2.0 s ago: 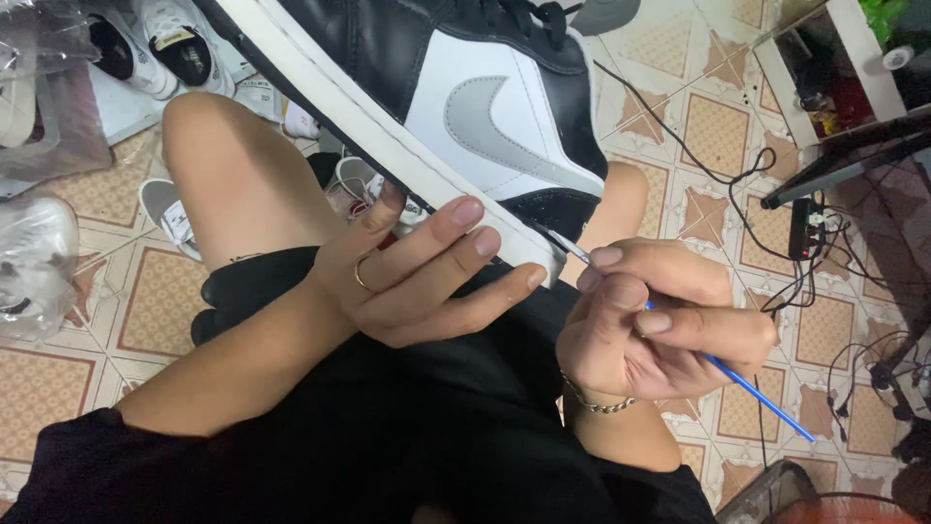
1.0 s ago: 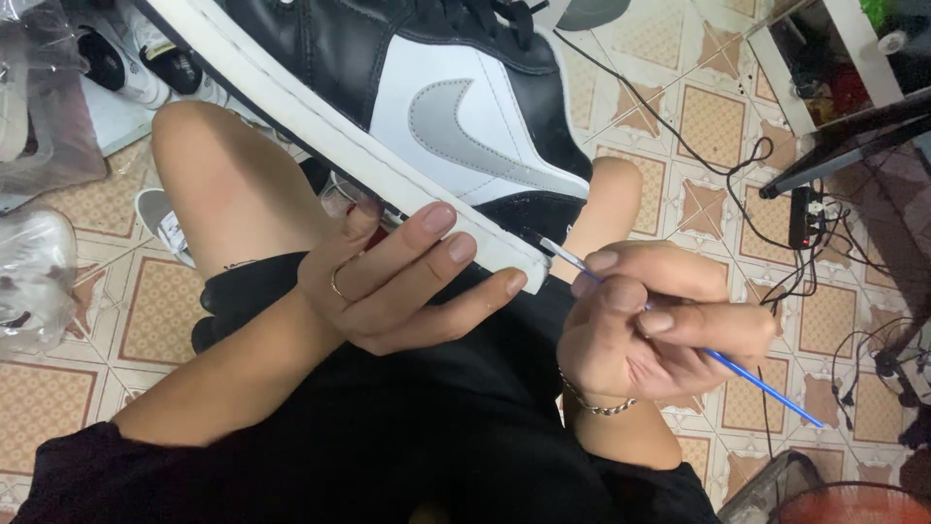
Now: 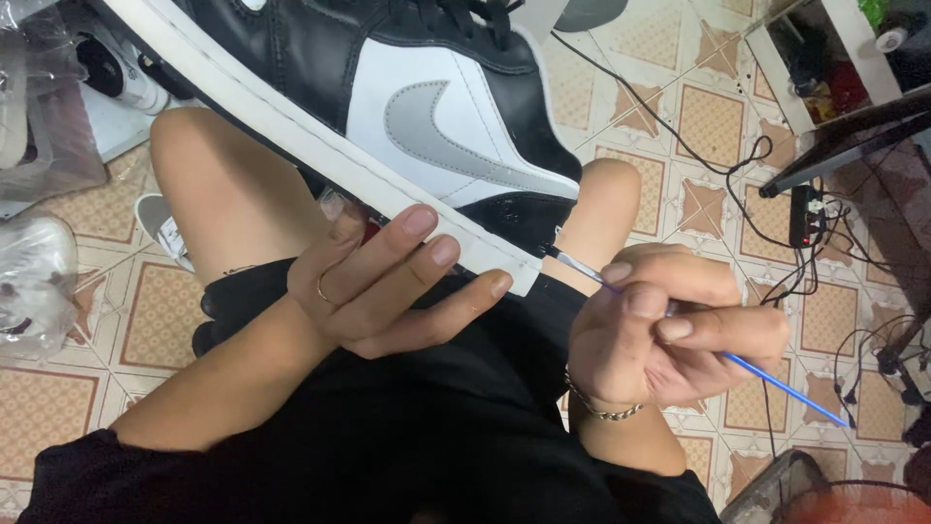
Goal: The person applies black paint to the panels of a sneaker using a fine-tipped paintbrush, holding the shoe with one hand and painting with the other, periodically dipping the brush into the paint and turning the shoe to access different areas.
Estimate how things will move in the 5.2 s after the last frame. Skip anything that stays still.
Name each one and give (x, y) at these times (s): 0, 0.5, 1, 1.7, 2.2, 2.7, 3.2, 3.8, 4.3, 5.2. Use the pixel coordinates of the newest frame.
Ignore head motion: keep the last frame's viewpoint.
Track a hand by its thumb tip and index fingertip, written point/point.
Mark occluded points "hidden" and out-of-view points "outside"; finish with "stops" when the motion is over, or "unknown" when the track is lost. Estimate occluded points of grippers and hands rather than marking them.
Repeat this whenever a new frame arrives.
thin blue paintbrush: (694, 336) (690, 327) (693, 324) (676, 331) (677, 324) (694, 332) (679, 333) (704, 316) (699, 311) (709, 273)
left hand: (470, 264)/(508, 281) (468, 261)/(508, 278) (472, 267)/(505, 285) (473, 280)/(506, 292) (474, 278)/(508, 291) (417, 248)/(502, 289) (417, 269)/(487, 292) (438, 270)/(480, 283) (439, 263)/(474, 279) (443, 258)/(448, 270)
right hand: (649, 285)/(690, 322) (644, 280)/(691, 314) (633, 268)/(683, 305) (625, 277)/(681, 315) (623, 262)/(676, 303) (646, 268)/(695, 312) (638, 271)/(686, 312) (669, 261)/(709, 300) (654, 253)/(702, 290) (673, 234)/(716, 257)

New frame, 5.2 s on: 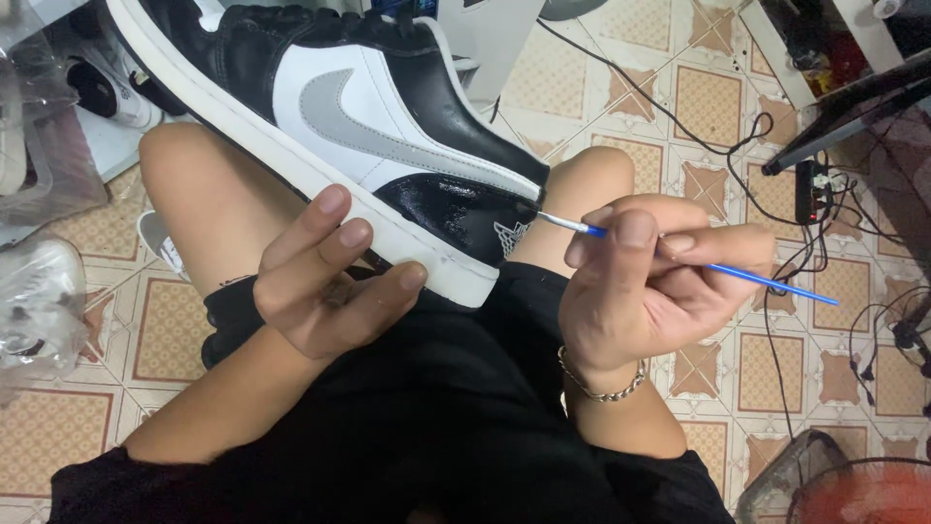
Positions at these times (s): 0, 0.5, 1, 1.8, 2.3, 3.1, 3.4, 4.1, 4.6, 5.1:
black, white and grey sneaker: (332, 114) (335, 115) (338, 117) (352, 124) (357, 129) (360, 123) (347, 121) stops
thin blue paintbrush: (681, 256) (690, 288) (687, 294) (686, 278) (677, 276) (695, 277) (676, 264) (680, 270) (679, 274) (688, 276)
left hand: (422, 259)/(422, 271) (410, 256)/(409, 260) (415, 271)/(403, 259) (424, 269)/(375, 242) (426, 272)/(376, 244) (412, 230)/(374, 225) (390, 251)/(389, 248) (386, 252)/(390, 249) (385, 250)/(386, 250) (398, 255)/(385, 247)
right hand: (641, 219)/(689, 240) (643, 234)/(685, 266) (648, 241)/(690, 273) (647, 233)/(691, 260) (630, 228)/(674, 258) (660, 235)/(701, 262) (618, 221)/(670, 242) (628, 221)/(676, 247) (627, 222)/(673, 253) (634, 219)/(680, 253)

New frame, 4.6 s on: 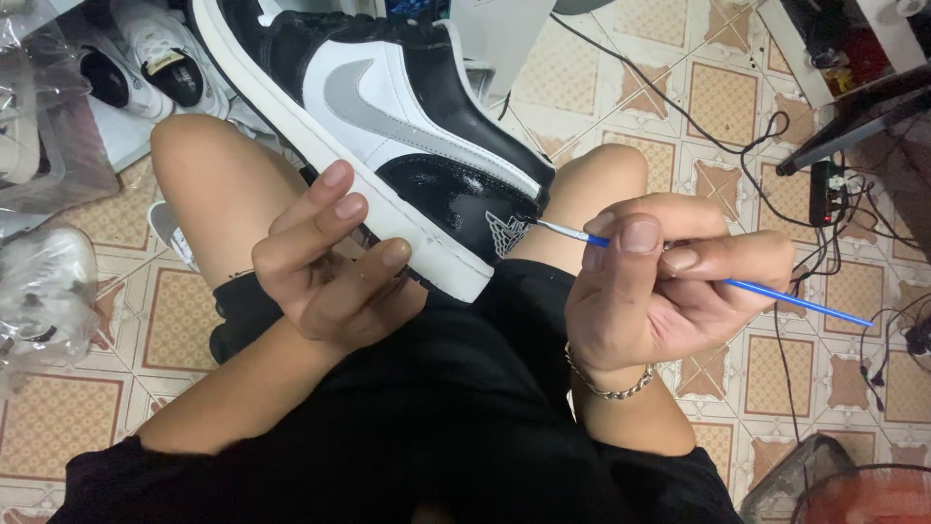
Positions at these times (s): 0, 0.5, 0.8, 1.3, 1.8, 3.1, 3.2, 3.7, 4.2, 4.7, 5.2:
black, white and grey sneaker: (364, 114) (365, 111) (362, 112) (365, 114) (360, 113) (412, 199) stops
thin blue paintbrush: (698, 272) (707, 274) (710, 277) (707, 282) (709, 283) (585, 241) (582, 240) (585, 242) (595, 262) (605, 259) (605, 258)
left hand: (396, 241)/(399, 241) (409, 246)/(397, 238) (393, 234)/(398, 235) (421, 248)/(431, 258) (413, 248)/(424, 257) (334, 217)/(377, 175) (333, 218)/(377, 176) (350, 220)/(379, 184) (381, 227)/(386, 186) (376, 226)/(390, 180) (387, 224)/(394, 189)
right hand: (645, 218)/(692, 250) (653, 215)/(700, 250) (662, 220)/(704, 260) (649, 220)/(693, 258) (654, 223)/(697, 263) (543, 222)/(584, 233) (537, 219)/(578, 233) (537, 220)/(583, 234) (541, 232)/(588, 244) (553, 231)/(599, 245) (552, 233)/(600, 246)

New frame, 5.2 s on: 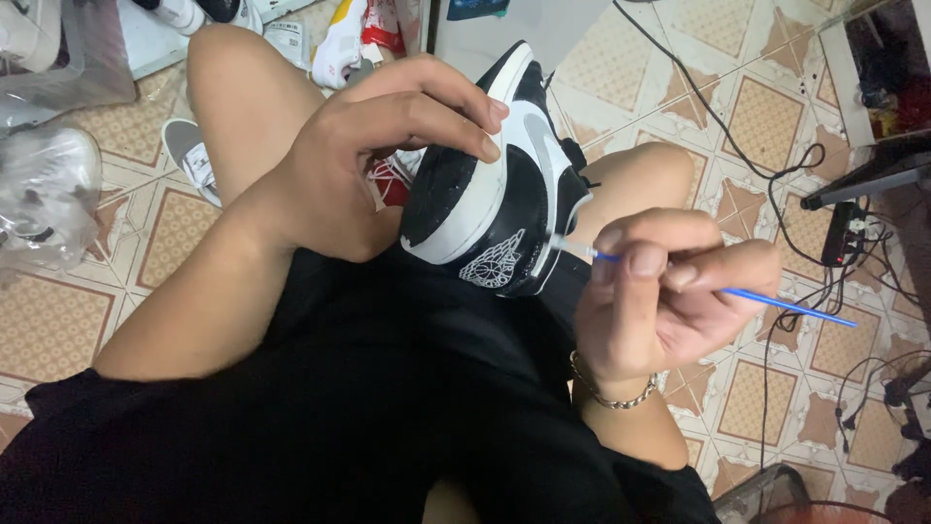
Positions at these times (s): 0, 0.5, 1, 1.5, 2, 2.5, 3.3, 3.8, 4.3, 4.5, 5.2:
thin blue paintbrush: (698, 281) (680, 272) (688, 271) (680, 273) (673, 301) (694, 286) (689, 297) (689, 290) (701, 285) (699, 298) (704, 305)
left hand: (456, 193)/(485, 160) (469, 203)/(497, 176) (460, 208)/(496, 184) (440, 211)/(495, 190) (445, 215)/(497, 195) (450, 216)/(495, 189) (429, 224)/(490, 204) (416, 232)/(484, 216) (419, 224)/(483, 216) stops
right hand: (644, 242)/(691, 266) (627, 235)/(671, 260) (622, 241)/(675, 263) (616, 241)/(670, 262) (615, 254)/(667, 279) (619, 247)/(675, 272) (628, 243)/(676, 275) (627, 243)/(676, 275) (640, 243)/(688, 273) (642, 250)/(688, 281) (639, 259)/(690, 286)

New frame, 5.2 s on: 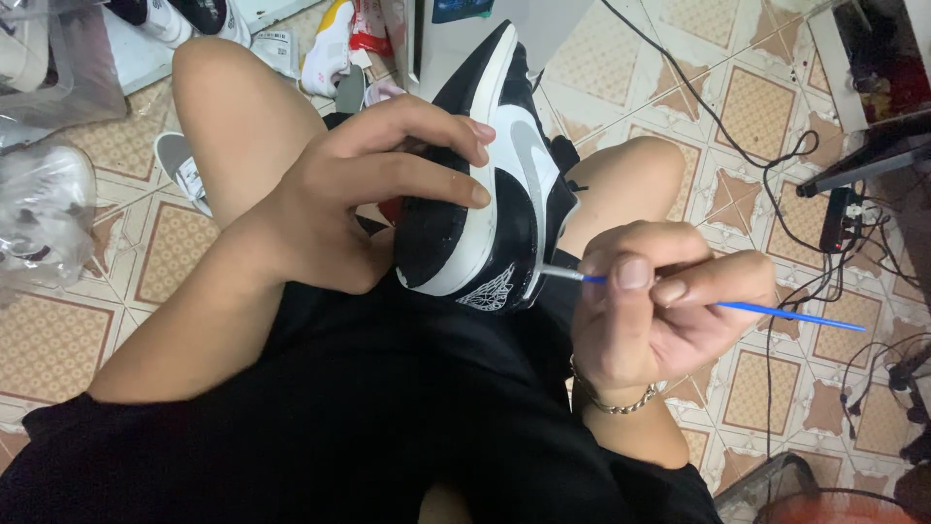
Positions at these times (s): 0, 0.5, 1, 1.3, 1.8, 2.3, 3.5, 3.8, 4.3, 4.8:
black, white and grey sneaker: (486, 166) (486, 165) (486, 162) (488, 155) (496, 121) (498, 120) (496, 117) (493, 112) (493, 114) (497, 123)
thin blue paintbrush: (698, 298) (687, 305) (697, 301) (699, 313) (701, 304) (707, 340) (691, 358) (689, 373) (714, 352) (685, 339)
left hand: (408, 224)/(474, 210) (406, 221)/(472, 208) (407, 227)/(472, 212) (409, 225)/(476, 213) (484, 247)/(513, 263) (502, 265)/(515, 274) (499, 263)/(514, 268) (496, 258)/(513, 267) (490, 254)/(510, 276) (495, 277)/(512, 288)
right hand: (632, 254)/(684, 280) (625, 256)/(676, 285) (634, 252)/(685, 280) (640, 262)/(690, 293) (647, 243)/(695, 282) (633, 283)/(695, 313) (617, 307)/(679, 334) (615, 313)/(677, 348) (639, 289)/(699, 327) (621, 277)/(688, 314)

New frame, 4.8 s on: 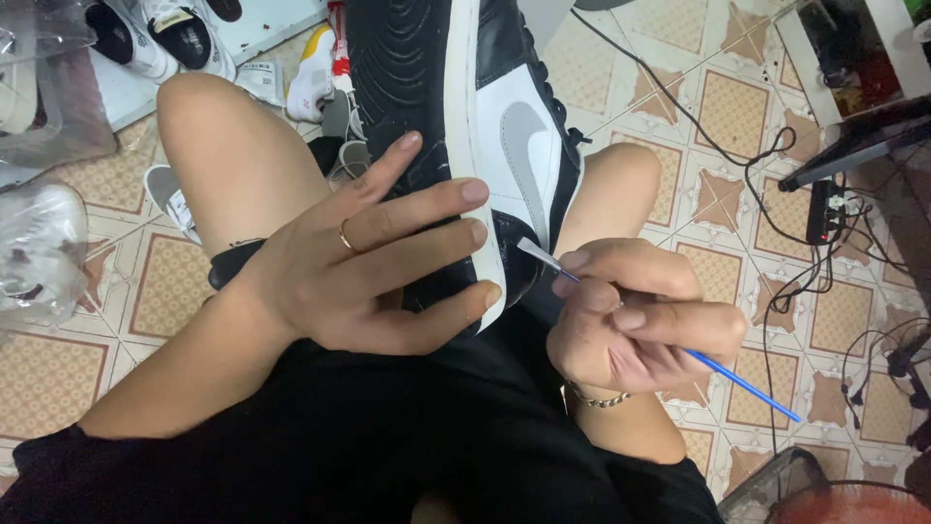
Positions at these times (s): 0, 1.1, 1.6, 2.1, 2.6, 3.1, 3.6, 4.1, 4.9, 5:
black, white and grey sneaker: (463, 138) (473, 152) (480, 154) (482, 157) (485, 158) (479, 156) (479, 159) (477, 168) stops
thin blue paintbrush: (656, 330) (708, 330) (726, 326) (720, 329) (727, 325) (720, 321) (729, 324) (736, 318) (743, 316) (736, 319)
left hand: (474, 284)/(488, 292) (461, 305)/(459, 312) (451, 289)/(464, 317) (435, 276)/(470, 322) (453, 299)/(466, 323) (461, 315)/(462, 321) (458, 313)/(458, 323) (459, 323)/(464, 344) (457, 332)/(469, 350) (458, 335)/(470, 351)
right hand: (592, 276)/(657, 306) (666, 270)/(707, 311) (677, 260)/(721, 300) (670, 265)/(716, 307) (677, 272)/(721, 308) (669, 287)/(720, 310) (676, 281)/(716, 312) (688, 249)/(732, 293) (689, 247)/(739, 292) (685, 250)/(733, 298)

